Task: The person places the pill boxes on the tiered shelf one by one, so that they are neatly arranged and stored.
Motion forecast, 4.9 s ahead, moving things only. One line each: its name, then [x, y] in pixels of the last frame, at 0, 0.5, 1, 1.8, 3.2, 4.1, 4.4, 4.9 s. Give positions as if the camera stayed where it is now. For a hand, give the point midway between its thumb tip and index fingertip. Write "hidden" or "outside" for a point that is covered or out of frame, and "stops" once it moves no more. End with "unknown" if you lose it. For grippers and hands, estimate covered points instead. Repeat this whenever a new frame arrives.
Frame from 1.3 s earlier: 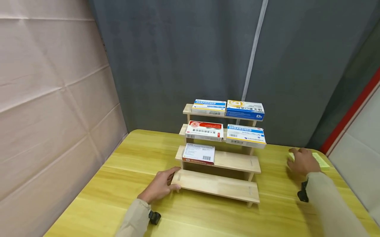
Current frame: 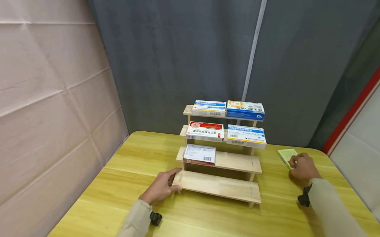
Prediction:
light green pill box: [290, 158] [285, 162] [287, 164] [287, 166] [280, 166] [260, 165] [256, 163] [249, 163]
right hand: [296, 171] [292, 169] [293, 169] [296, 172] [292, 173] [267, 175] [262, 173] [256, 172]

